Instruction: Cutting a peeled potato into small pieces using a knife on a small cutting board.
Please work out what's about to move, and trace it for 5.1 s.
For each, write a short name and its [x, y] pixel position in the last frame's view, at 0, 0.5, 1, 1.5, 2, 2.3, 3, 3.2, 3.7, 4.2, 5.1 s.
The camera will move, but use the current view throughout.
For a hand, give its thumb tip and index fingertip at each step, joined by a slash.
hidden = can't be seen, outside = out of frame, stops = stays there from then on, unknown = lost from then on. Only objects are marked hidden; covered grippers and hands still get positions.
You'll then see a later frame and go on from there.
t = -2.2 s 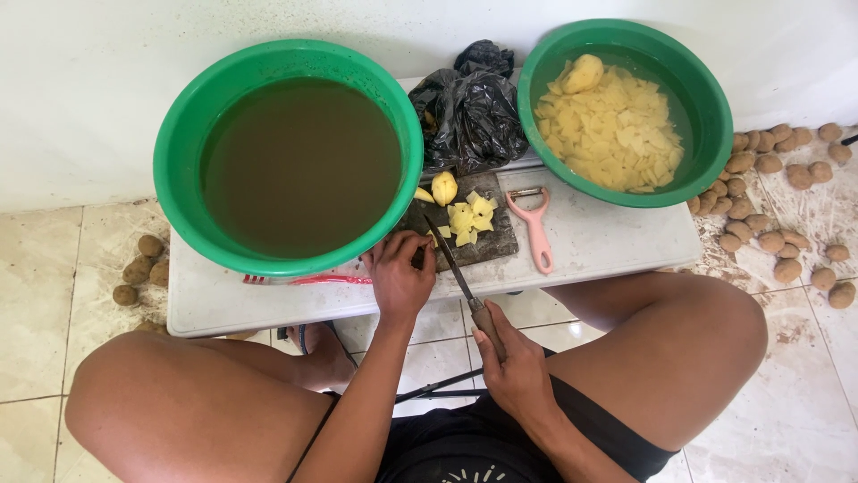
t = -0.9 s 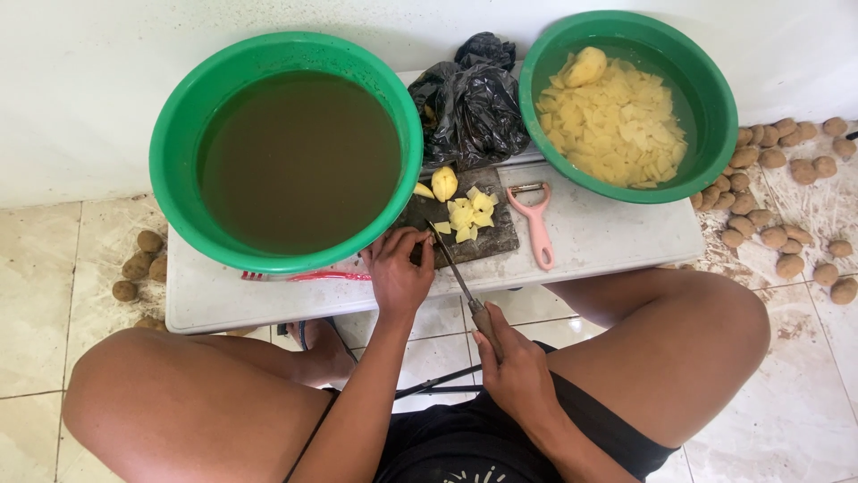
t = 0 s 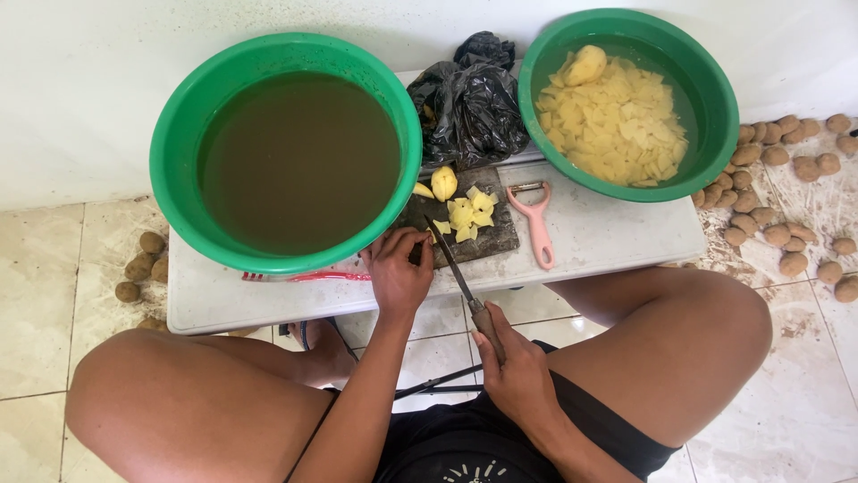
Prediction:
kitchen knife: [471, 298] [462, 291] [474, 299] [469, 296] [465, 293] [461, 288] [474, 298] [468, 296] [462, 290] [470, 294] [458, 285]
right hand: [478, 340]/[489, 303] [470, 329]/[479, 296] [484, 343]/[494, 306] [478, 339]/[489, 302] [473, 337]/[484, 302] [467, 328]/[479, 292] [480, 340]/[493, 306] [477, 340]/[488, 305] [470, 331]/[481, 297] [477, 335]/[489, 300] [466, 324]/[477, 292]

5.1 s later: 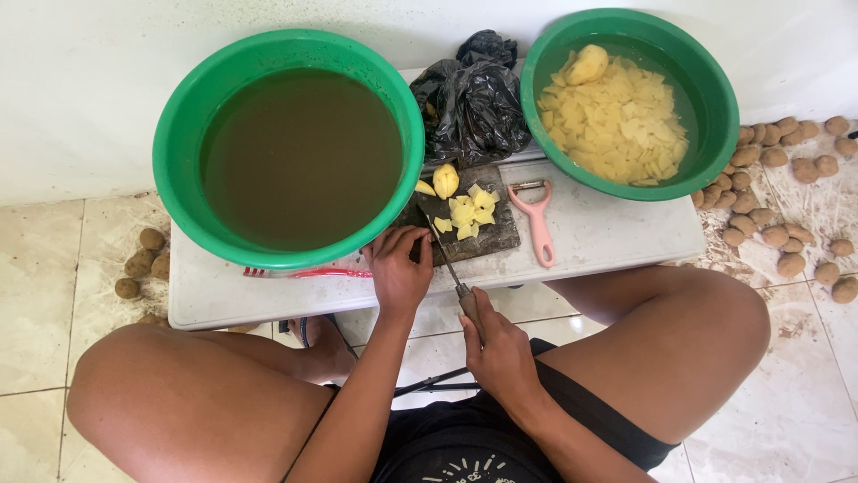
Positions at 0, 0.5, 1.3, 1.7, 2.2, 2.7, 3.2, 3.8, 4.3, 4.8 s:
kitchen knife: [459, 283] [479, 297] [469, 297] [461, 291] [476, 296] [467, 298] [463, 294] [471, 301] stops
right hand: [466, 322]/[477, 290] [487, 339]/[499, 305] [478, 339]/[488, 304] [467, 329]/[479, 297] [482, 340]/[493, 304] [475, 340]/[487, 305] [472, 334]/[483, 302] [480, 345]/[490, 308] stops

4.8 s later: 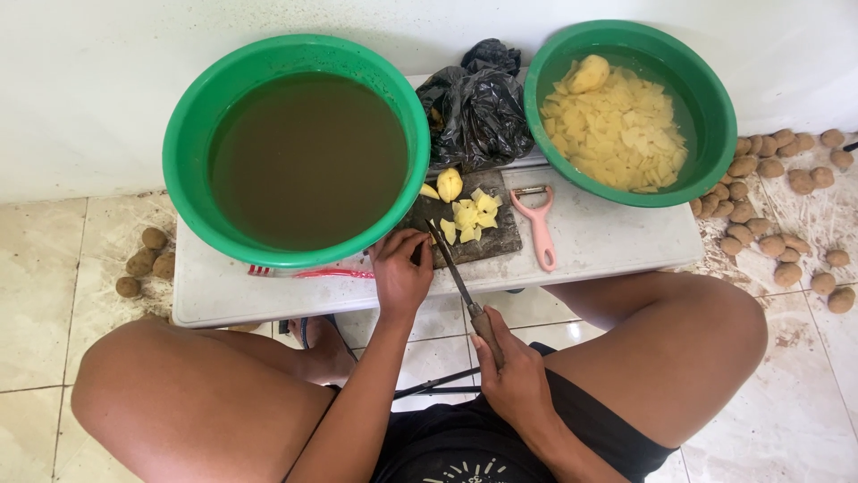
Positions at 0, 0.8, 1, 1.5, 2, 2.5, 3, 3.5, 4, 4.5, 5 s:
right hand: [477, 344]/[488, 308] [469, 331]/[481, 297] [466, 328]/[478, 292] [479, 342]/[492, 307] [475, 343]/[485, 306] [469, 337]/[482, 303] [475, 342]/[486, 306] [470, 335]/[482, 301] [481, 343]/[491, 308] [475, 341]/[487, 307] [470, 332]/[481, 298]

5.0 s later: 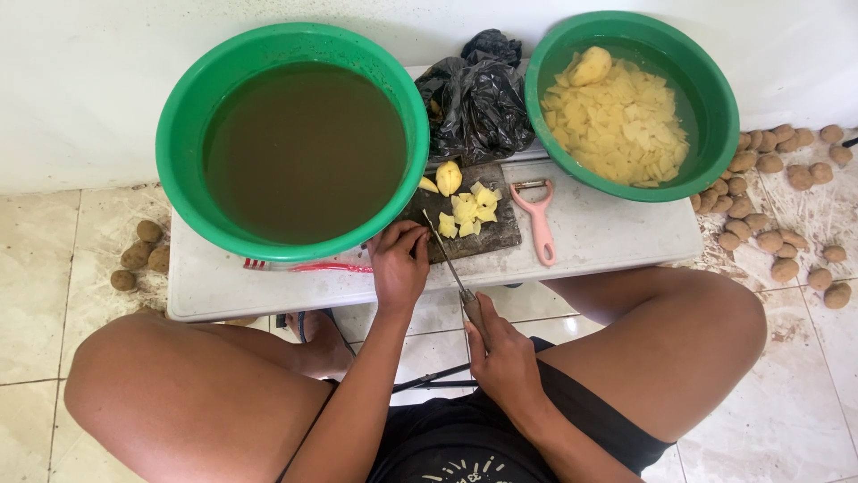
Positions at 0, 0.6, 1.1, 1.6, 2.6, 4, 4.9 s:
kitchen knife: [463, 288] [468, 297] [473, 293] [471, 293] [466, 290] [525, 271] [561, 271]
left hand: [424, 237]/[427, 231] [425, 238]/[428, 232] [429, 237]/[428, 229] [427, 238]/[427, 227] [425, 237]/[427, 232] [485, 255]/[488, 228] [491, 232]/[483, 196]
right hand: [469, 327]/[480, 294] [477, 340]/[487, 302] [481, 336]/[492, 300] [479, 336]/[490, 300] [474, 329]/[484, 295] [544, 309]/[538, 272] [569, 312]/[577, 284]

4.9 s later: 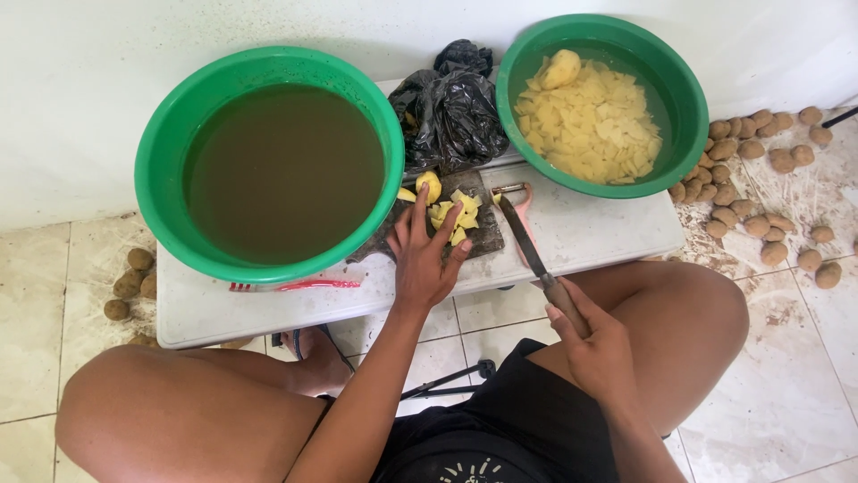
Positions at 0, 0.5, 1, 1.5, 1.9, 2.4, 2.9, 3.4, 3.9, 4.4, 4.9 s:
kitchen knife: [543, 275] [522, 286] [525, 284] [527, 283] [518, 287] [497, 297] [467, 295] [454, 297] [454, 298] [453, 295] [447, 292]
peeled potato wedge: [406, 195] [406, 195] [406, 195] [411, 200] [413, 207] [409, 242] [415, 243] stops
left hand: [470, 241]/[462, 205] [476, 242]/[464, 215] [471, 243]/[457, 217] [438, 228]/[409, 199] [418, 231]/[409, 195] [415, 251]/[404, 233] [410, 254]/[414, 241] [417, 250]/[418, 243] stops
right hand: [553, 315]/[560, 286] [543, 322]/[533, 299] [547, 319]/[535, 300] [546, 318]/[535, 298] [537, 323]/[530, 302] [515, 333]/[508, 310] [480, 338]/[484, 304] [463, 340]/[471, 306] [461, 341]/[470, 305] [462, 337]/[466, 302] [456, 334]/[464, 299]

